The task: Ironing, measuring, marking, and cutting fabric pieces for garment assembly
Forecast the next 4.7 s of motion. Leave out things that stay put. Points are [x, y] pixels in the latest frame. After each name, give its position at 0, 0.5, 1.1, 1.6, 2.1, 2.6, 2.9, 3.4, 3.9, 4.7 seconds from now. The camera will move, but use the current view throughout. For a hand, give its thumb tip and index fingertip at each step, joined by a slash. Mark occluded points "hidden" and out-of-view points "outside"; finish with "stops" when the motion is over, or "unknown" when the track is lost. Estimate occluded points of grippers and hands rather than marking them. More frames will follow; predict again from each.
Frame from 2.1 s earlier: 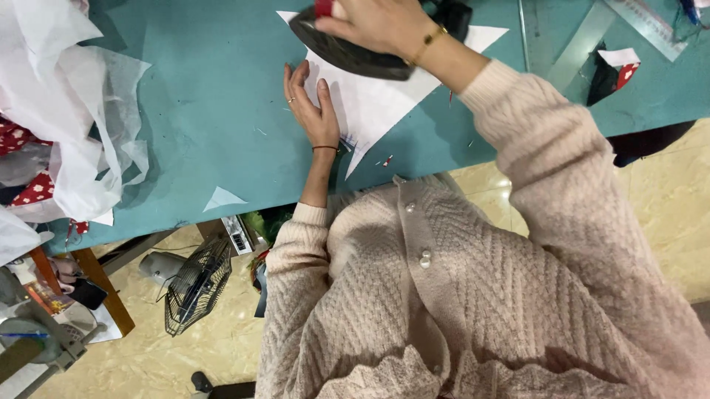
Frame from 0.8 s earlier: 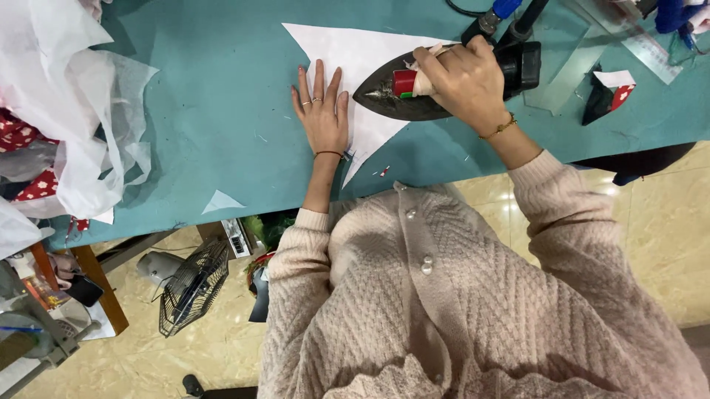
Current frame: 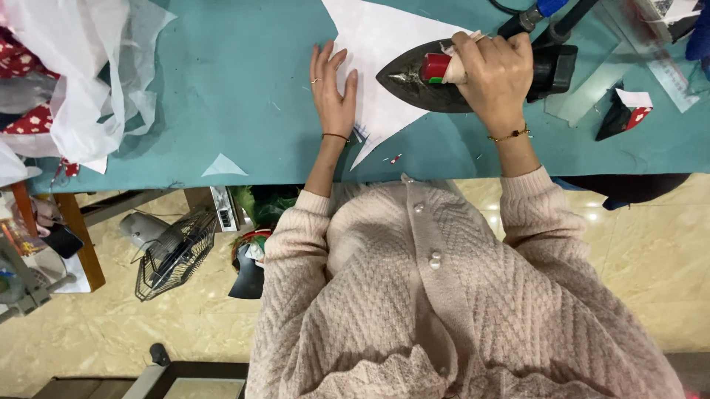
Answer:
black steam iron with red button: [472, 74] [471, 76] [473, 74] [460, 61] [411, 47] [428, 36] [418, 35] stops
left hand: [353, 72]/[346, 53] [349, 86]/[328, 61] [350, 85]/[329, 60] [352, 87]/[331, 61] [342, 94]/[315, 65] [354, 71]/[327, 46] [348, 77]/[320, 55] [349, 78]/[321, 56] [356, 83]/[329, 55] [355, 83]/[329, 53]
right hand: [459, 42]/[459, 39] [460, 42]/[460, 42] [457, 41]/[461, 38] [449, 31]/[448, 22] [394, 9]/[402, 7] [420, 0]/outside outside outside outside outside

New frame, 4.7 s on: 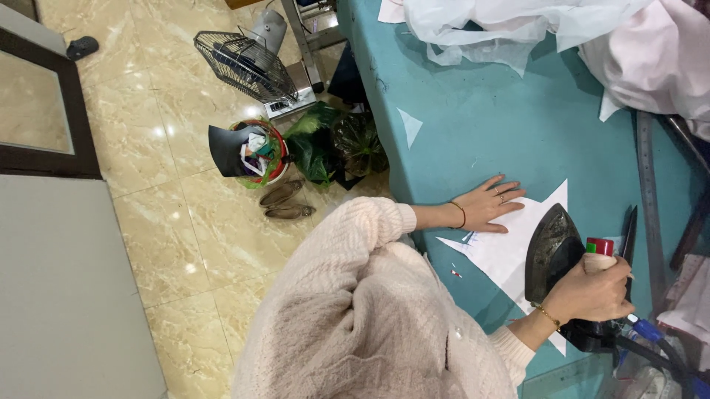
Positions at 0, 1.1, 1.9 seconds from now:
black steam iron with red button: [572, 277] [588, 288] [579, 259]
left hand: [508, 231]/[524, 206] [520, 221]/[534, 194] [528, 218]/[541, 194]
right hand: [596, 257]/[616, 264] [606, 281]/[612, 275] [596, 254]/[619, 244]

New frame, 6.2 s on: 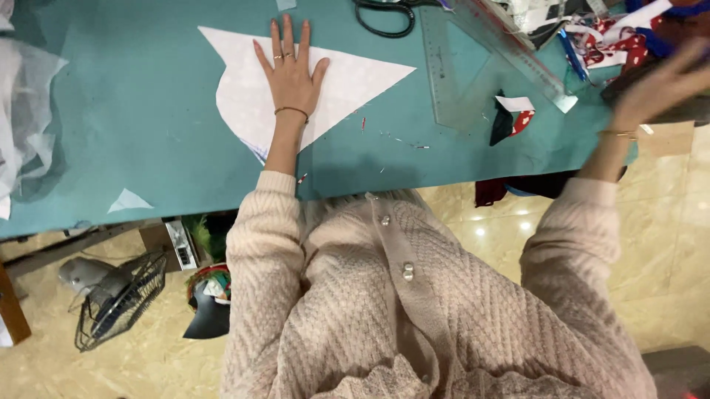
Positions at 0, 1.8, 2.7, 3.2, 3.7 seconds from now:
triangular red floral fabric piece with white backing: [286, 86] hidden [179, 108] [141, 133] [222, 89]
right hand: [699, 41]/outside [315, 12]/[327, 17] [296, 67]/[288, 65] [309, 116]/[313, 118] [335, 121]/[343, 132]

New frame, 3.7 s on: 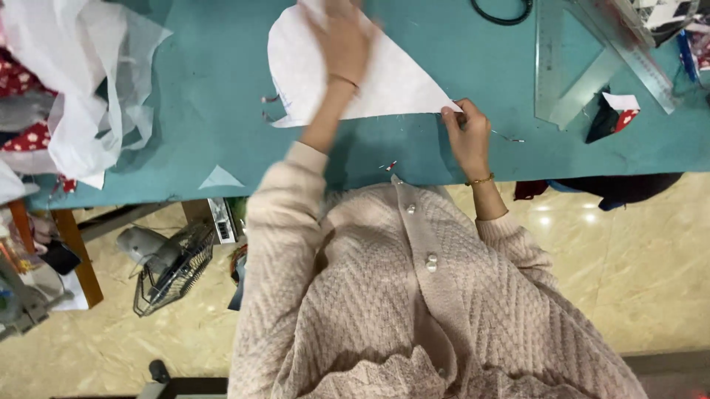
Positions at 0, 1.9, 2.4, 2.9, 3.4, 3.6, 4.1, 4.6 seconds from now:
triangular red floral fabric piece with white backing: [344, 69] [354, 68] [354, 68] [354, 68] [354, 68] [359, 68] [366, 65] [353, 68]
long clear ruler with red markings: [627, 53] [627, 53] [627, 53] [644, 151] [645, 200] [639, 162] [458, 79] [408, 82]
blue pen: [688, 55] hidden hidden [603, 86] [636, 183] [652, 192] [496, 134] [460, 132]

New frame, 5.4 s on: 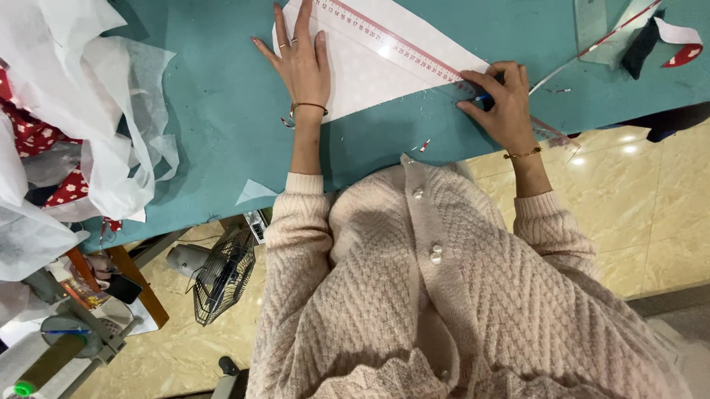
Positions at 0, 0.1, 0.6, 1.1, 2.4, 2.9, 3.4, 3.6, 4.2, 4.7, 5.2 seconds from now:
long clear ruler with red markings: [416, 61] [415, 61] [410, 60] [413, 59] [414, 60] [401, 56] [371, 43] [384, 47] [416, 63] stops
blue pen: [483, 99] [482, 99] [499, 81] [466, 24] hidden [384, 0] outside [374, 9] [503, 80] [490, 78] [491, 77]
left hand: [321, 31]/[306, 1] [327, 31]/[306, 2] [360, 34]/[317, 0] [370, 38]/[317, 0] [360, 33]/[318, 4] [363, 34]/[318, 5] stops
right hand: [455, 101]/[463, 70] [455, 101]/[463, 71] [487, 70]/[477, 51] [482, 10]/[458, 19] outside outside outside [372, 6]/[367, 10] [506, 70]/[494, 81] [496, 73]/[479, 75] [497, 70]/[478, 74]

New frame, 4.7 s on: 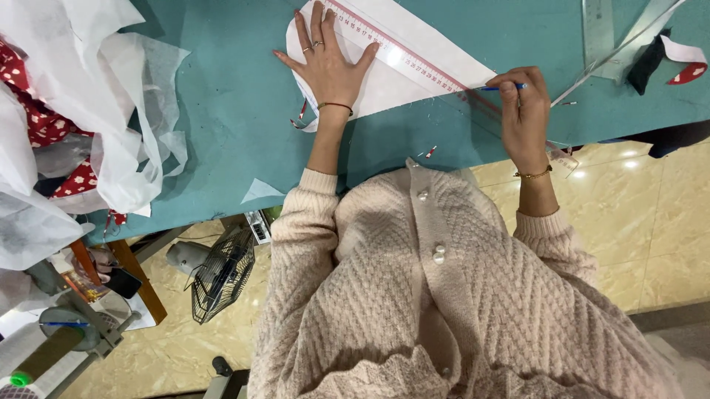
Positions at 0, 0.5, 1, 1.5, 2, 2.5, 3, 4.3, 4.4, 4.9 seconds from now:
long clear ruler with red markings: [424, 70] [425, 71] [427, 71] [428, 71] [427, 73] [428, 72] [427, 73] [386, 49] [391, 51] [426, 73]
blue pen: [501, 86] [503, 85] [503, 84] [498, 83] [496, 84] [498, 82] [484, 65] [358, 3] [376, 14] [505, 86]
left hand: [378, 42]/[333, 11] [380, 43]/[330, 9] [392, 49]/[328, 10] stops
right hand: [508, 81]/[490, 83] [509, 78]/[490, 81] [510, 77]/[491, 78] [504, 77]/[487, 78] [502, 77]/[486, 79] [504, 76]/[486, 77] [486, 60]/[471, 63] [363, 3]/[356, 5] [374, 15]/[369, 16] [499, 75]/[492, 83]

